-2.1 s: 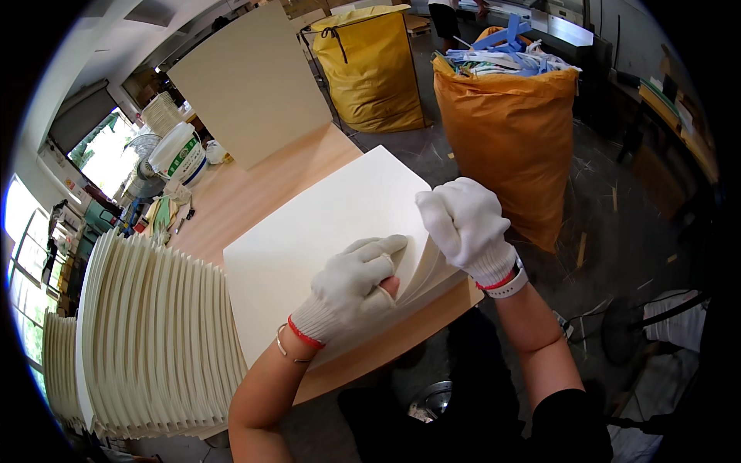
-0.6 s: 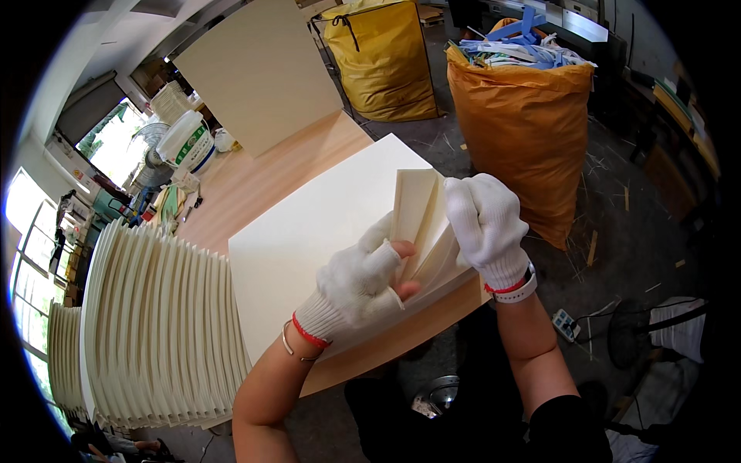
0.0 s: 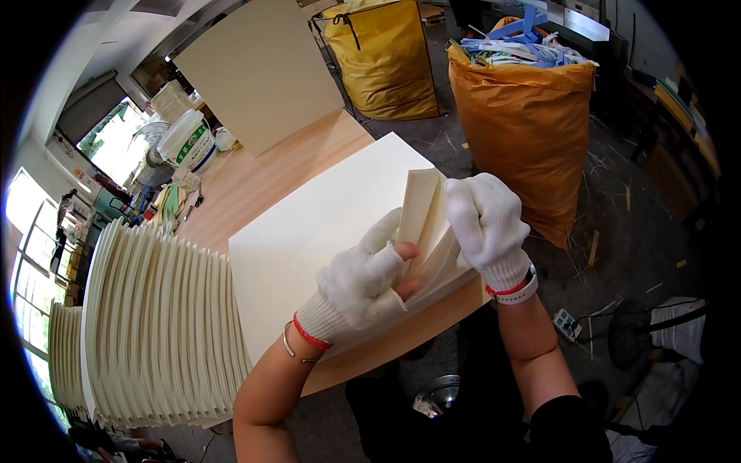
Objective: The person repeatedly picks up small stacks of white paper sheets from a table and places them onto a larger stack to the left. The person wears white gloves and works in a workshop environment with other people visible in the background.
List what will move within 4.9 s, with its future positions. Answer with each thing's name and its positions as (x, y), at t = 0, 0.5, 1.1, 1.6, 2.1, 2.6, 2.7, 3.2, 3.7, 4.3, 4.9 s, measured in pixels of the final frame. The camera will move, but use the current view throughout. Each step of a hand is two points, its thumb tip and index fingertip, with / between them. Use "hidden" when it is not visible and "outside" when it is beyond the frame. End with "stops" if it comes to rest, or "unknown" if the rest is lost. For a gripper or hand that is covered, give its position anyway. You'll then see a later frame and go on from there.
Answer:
left hand: (407, 282)/(414, 251) (401, 279)/(415, 252) (417, 292)/(400, 252) (406, 283)/(423, 241) (399, 279)/(422, 245) (405, 277)/(426, 247) (404, 279)/(424, 250) (401, 277)/(418, 253) (419, 290)/(405, 255) (407, 280)/(427, 243) (403, 280)/(425, 247)
right hand: (444, 207)/(444, 180) (445, 214)/(441, 194) (449, 209)/(451, 184) (443, 212)/(443, 187) (443, 214)/(443, 190) (444, 215)/(440, 195) (445, 213)/(442, 190) (448, 218)/(446, 199) (455, 212)/(457, 190) (450, 210)/(445, 195) (449, 212)/(445, 193)

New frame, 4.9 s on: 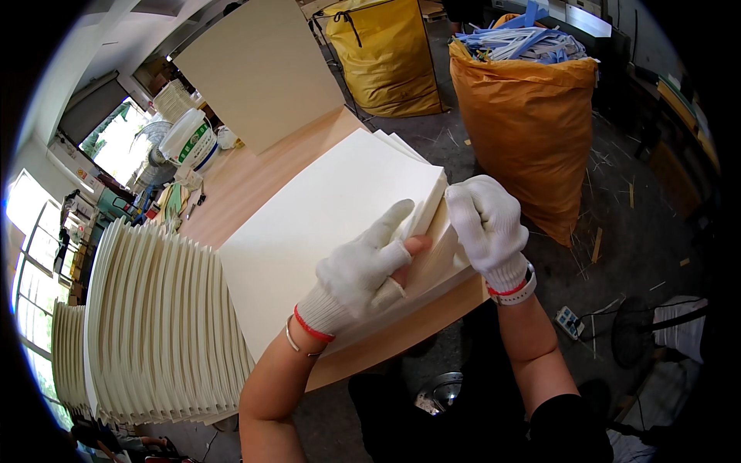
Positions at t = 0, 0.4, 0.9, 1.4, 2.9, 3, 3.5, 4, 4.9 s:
small stack of white paper sheets: (325, 235) (326, 234) (326, 234) (326, 234) (320, 237) (322, 236) (320, 236) (319, 238) (323, 212)
left hand: (400, 277)/(422, 244) (411, 285)/(421, 241) (402, 280)/(418, 244) (406, 273)/(420, 246) (390, 274)/(421, 246) (397, 278)/(418, 247) (392, 274)/(421, 247) (394, 284)/(415, 236) (233, 306)/(229, 277)
right hand: (446, 209)/(441, 190) (447, 213)/(443, 188) (447, 210)/(445, 189) (447, 212)/(442, 202) (444, 208)/(441, 200) (444, 208)/(442, 200) (444, 208)/(442, 200) (459, 208)/(460, 192) (457, 181)/(436, 163)

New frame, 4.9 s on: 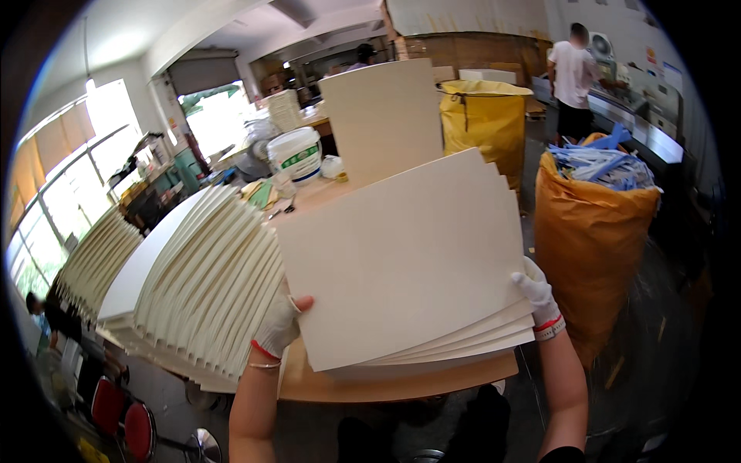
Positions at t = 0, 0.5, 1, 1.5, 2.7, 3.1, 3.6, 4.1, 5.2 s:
small stack of white paper sheets: (403, 264) (391, 303) (393, 302) (212, 230) (157, 232) stops
left hand: (312, 300)/(315, 279) (314, 349)/(324, 328) (311, 352)/(325, 334) (117, 339)/(125, 329) (229, 401)/(192, 376) (447, 340)/(448, 334) (449, 335)/(435, 324) (449, 339)/(468, 305) (452, 334)/(463, 315)
right hand: (513, 272)/(502, 255) (511, 280)/(486, 262) (507, 284)/(486, 261) (520, 243)/(507, 263) (549, 296)/(544, 282) (519, 323)/(518, 314) (493, 287)/(496, 270) stops

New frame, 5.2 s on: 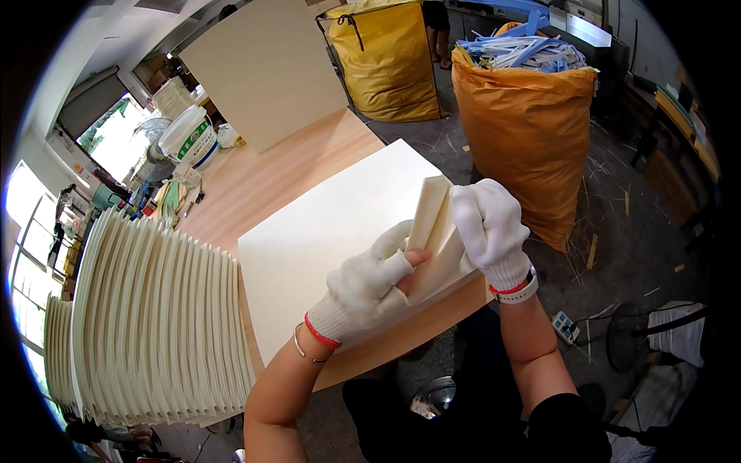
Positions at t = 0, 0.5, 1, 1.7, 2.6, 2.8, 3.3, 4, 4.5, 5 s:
left hand: (414, 286)/(419, 259) (410, 275)/(426, 252) (418, 288)/(410, 255) (421, 289)/(419, 253) (410, 278)/(425, 248) (411, 279)/(428, 249) (408, 278)/(431, 247) (411, 274)/(430, 245) (415, 286)/(431, 245) (421, 292)/(427, 251)
right hand: (452, 210)/(451, 185) (453, 217)/(451, 199) (455, 212)/(457, 190) (453, 211)/(453, 190) (450, 219)/(449, 196) (450, 214)/(449, 191) (454, 216)/(446, 206) (455, 216)/(448, 199) (456, 212)/(454, 195) (456, 211)/(453, 194)

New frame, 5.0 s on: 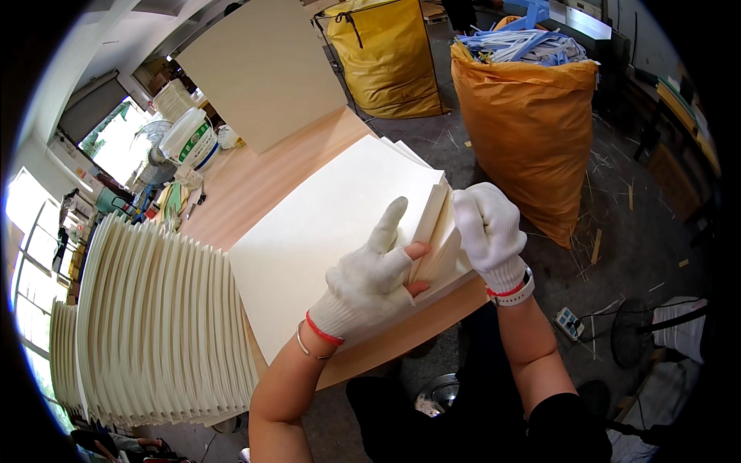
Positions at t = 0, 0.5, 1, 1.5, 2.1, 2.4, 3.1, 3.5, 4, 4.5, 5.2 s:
small stack of white paper sheets: (336, 240) (337, 239) (337, 239) (331, 239) (334, 239) (334, 238) (335, 239) (332, 239) (344, 238) (351, 227) (241, 207)
left hand: (419, 292)/(424, 251) (405, 277)/(432, 249) (409, 284)/(426, 251) (422, 289)/(412, 254) (409, 281)/(425, 246) (410, 278)/(434, 241) (407, 276)/(437, 253) (417, 295)/(427, 253) (424, 296)/(434, 251) (227, 354)/(270, 326) (155, 411)/(138, 375)
right hand: (453, 211)/(449, 193) (453, 216)/(452, 195) (455, 214)/(453, 199) (455, 216)/(452, 202) (452, 218)/(448, 198) (451, 220)/(448, 201) (454, 210)/(451, 206) (456, 212)/(453, 207) (434, 290)/(420, 275) (410, 281)/(383, 277) (345, 216)/(323, 202)

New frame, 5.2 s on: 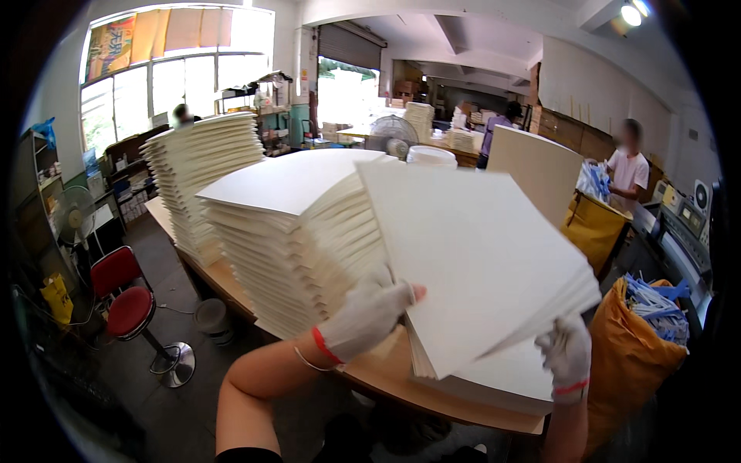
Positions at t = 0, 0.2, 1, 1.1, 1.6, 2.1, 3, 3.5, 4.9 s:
small stack of white paper sheets: (475, 260) (385, 170) (304, 169) (312, 157) stops
small stack of white paper sheets: (504, 370) (504, 370) (504, 370) (504, 370) (504, 370) (532, 329) stops
left hand: (416, 294)/(417, 269) (316, 191)/(320, 172) (212, 186)/(229, 182) (193, 219)/(209, 200) (509, 377)/(517, 374) (524, 375)/(525, 372) (524, 375)/(546, 359) (523, 379)/(541, 364) (524, 376)/(533, 365)
right hand: (565, 315)/(558, 305) (499, 200)/(491, 199) (425, 213)/(410, 213) (477, 278)/(461, 280) (557, 391)/(560, 391) (558, 363)/(565, 356) (567, 357)/(575, 347) stops

